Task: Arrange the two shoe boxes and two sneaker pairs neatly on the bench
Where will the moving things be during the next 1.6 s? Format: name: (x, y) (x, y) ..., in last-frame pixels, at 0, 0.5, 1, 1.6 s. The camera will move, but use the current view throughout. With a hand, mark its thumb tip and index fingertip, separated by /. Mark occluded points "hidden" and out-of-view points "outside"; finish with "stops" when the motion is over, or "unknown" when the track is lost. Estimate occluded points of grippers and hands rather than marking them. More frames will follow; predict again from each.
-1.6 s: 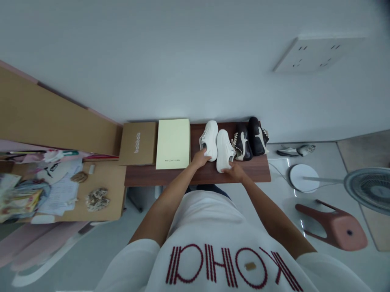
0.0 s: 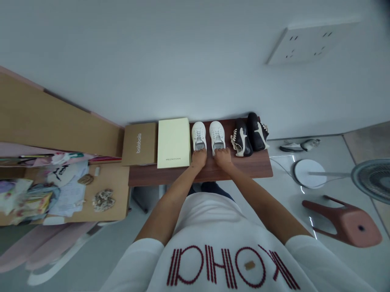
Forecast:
black sneaker with cream stripe: (241, 139) (242, 138) (241, 135) (235, 133)
left hand: (205, 156)/(204, 153) (236, 157)/(235, 151) (244, 156)/(243, 151) (239, 149)/(240, 148)
right hand: (216, 155)/(216, 154) (258, 147)/(262, 142) (256, 150)/(260, 147) (252, 153)/(254, 151)

